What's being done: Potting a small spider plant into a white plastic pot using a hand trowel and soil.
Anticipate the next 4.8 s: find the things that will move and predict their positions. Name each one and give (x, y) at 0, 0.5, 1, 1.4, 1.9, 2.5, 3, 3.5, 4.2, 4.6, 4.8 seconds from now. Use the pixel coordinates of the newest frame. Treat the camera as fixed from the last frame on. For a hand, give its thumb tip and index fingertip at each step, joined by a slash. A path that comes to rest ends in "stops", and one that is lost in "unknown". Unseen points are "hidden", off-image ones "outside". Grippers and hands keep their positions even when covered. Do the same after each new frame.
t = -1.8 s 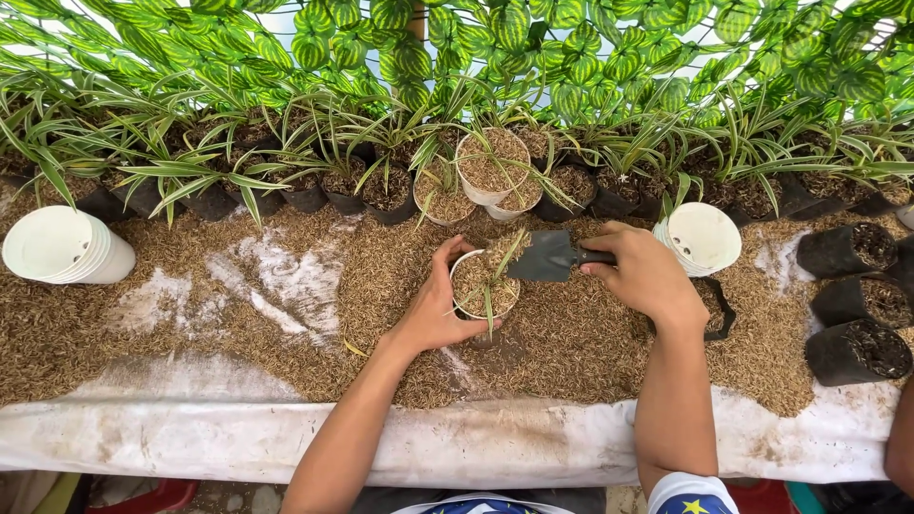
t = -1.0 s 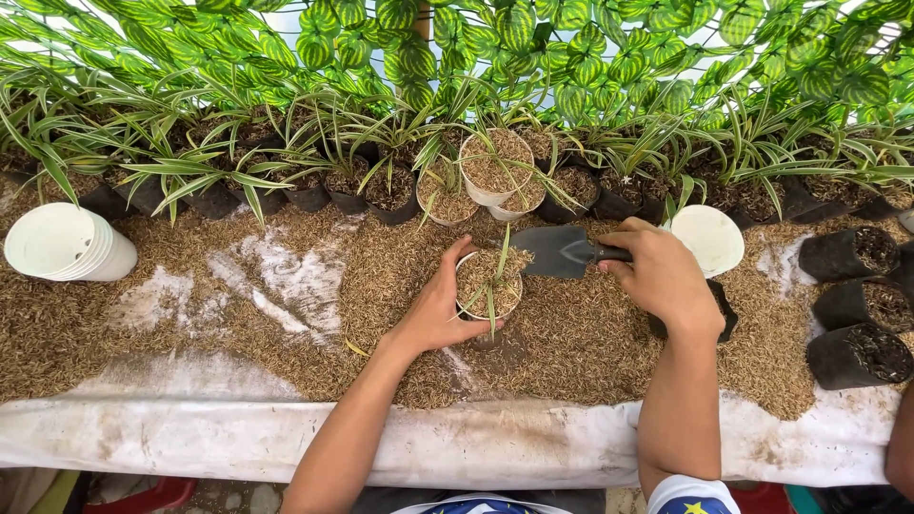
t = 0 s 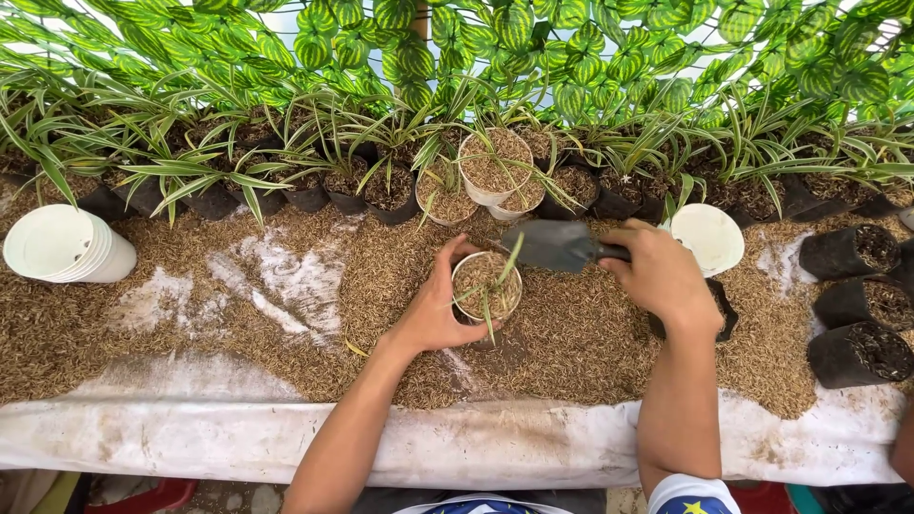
dark hand trowel: (566, 247) (505, 245) (553, 244) (566, 254) (563, 252) (553, 242) (560, 257) (553, 275) (579, 248) (523, 252) (493, 248)
left hand: (502, 331)/(469, 237) (497, 346)/(485, 247) (509, 344)/(473, 238) (508, 345)/(478, 243) (509, 335)/(474, 245) (503, 339)/(466, 236) (503, 333)/(465, 239) (498, 329)/(465, 236) (495, 330)/(471, 238) (509, 336)/(480, 253) (508, 343)/(490, 258)
right hand: (605, 265)/(600, 246) (533, 265)/(524, 257) (584, 255)/(576, 238) (601, 263)/(589, 243) (598, 263)/(589, 242) (589, 255)/(583, 235) (597, 264)/(587, 244) (588, 274)/(578, 258) (624, 264)/(618, 243) (552, 274)/(545, 265) (515, 270)/(507, 262)

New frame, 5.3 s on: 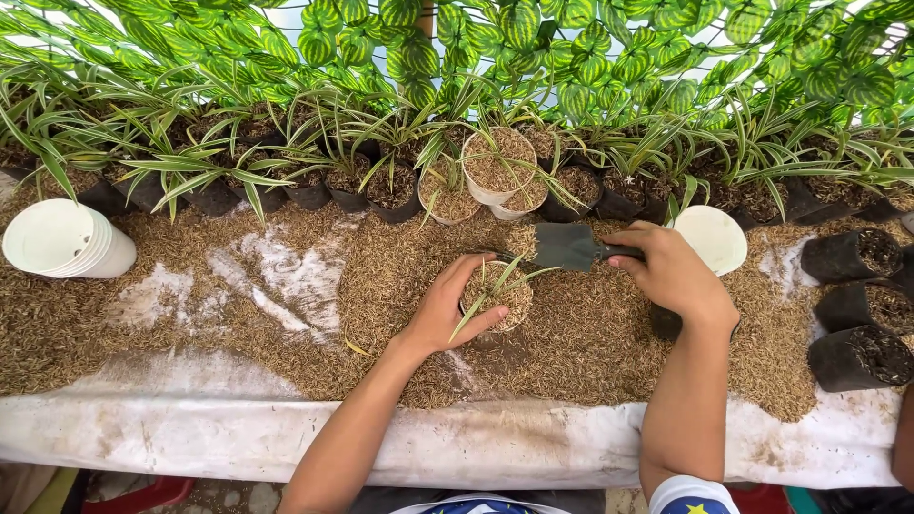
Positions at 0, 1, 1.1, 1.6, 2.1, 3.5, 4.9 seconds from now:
dark hand trowel: (574, 247) (564, 257) (565, 257) (541, 261) (526, 251) (519, 246) (512, 250)
left hand: (511, 310)/(499, 257) (503, 310)/(503, 287) (515, 325)/(499, 259) (509, 340)/(456, 236) (509, 338)/(453, 239) (500, 334)/(447, 238) (490, 324)/(477, 261)
right hand: (607, 257)/(601, 241) (598, 262)/(588, 245) (606, 264)/(594, 245) (581, 266)/(571, 253) (566, 259)/(559, 242) (560, 254)/(548, 238) (549, 247)/(538, 231)

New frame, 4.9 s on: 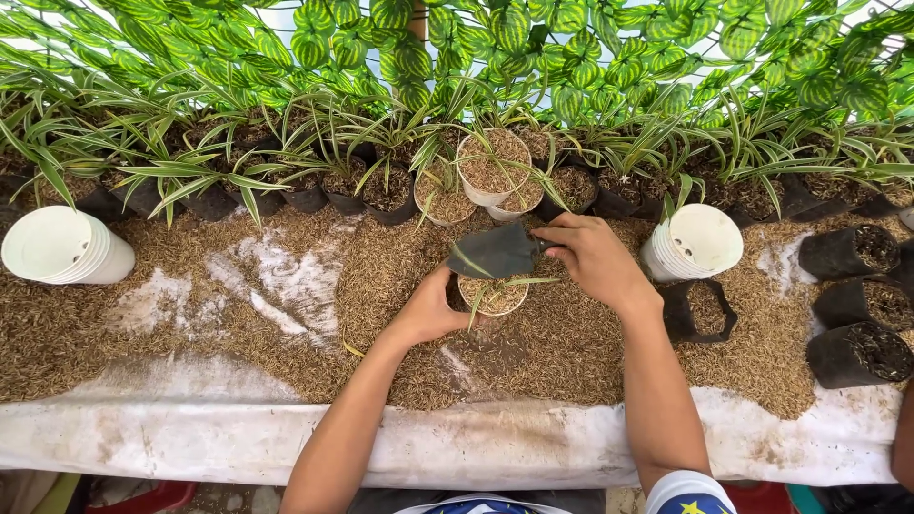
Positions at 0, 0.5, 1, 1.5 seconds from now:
dark hand trowel: (507, 250) (545, 242) (559, 266) (559, 267)
left hand: (486, 324)/(473, 261) (451, 290)/(451, 245) (397, 218)/(388, 209) (367, 219)/(369, 216)
right hand: (544, 247)/(533, 231) (583, 254)/(576, 243) (575, 269)/(583, 253) (566, 264)/(571, 238)

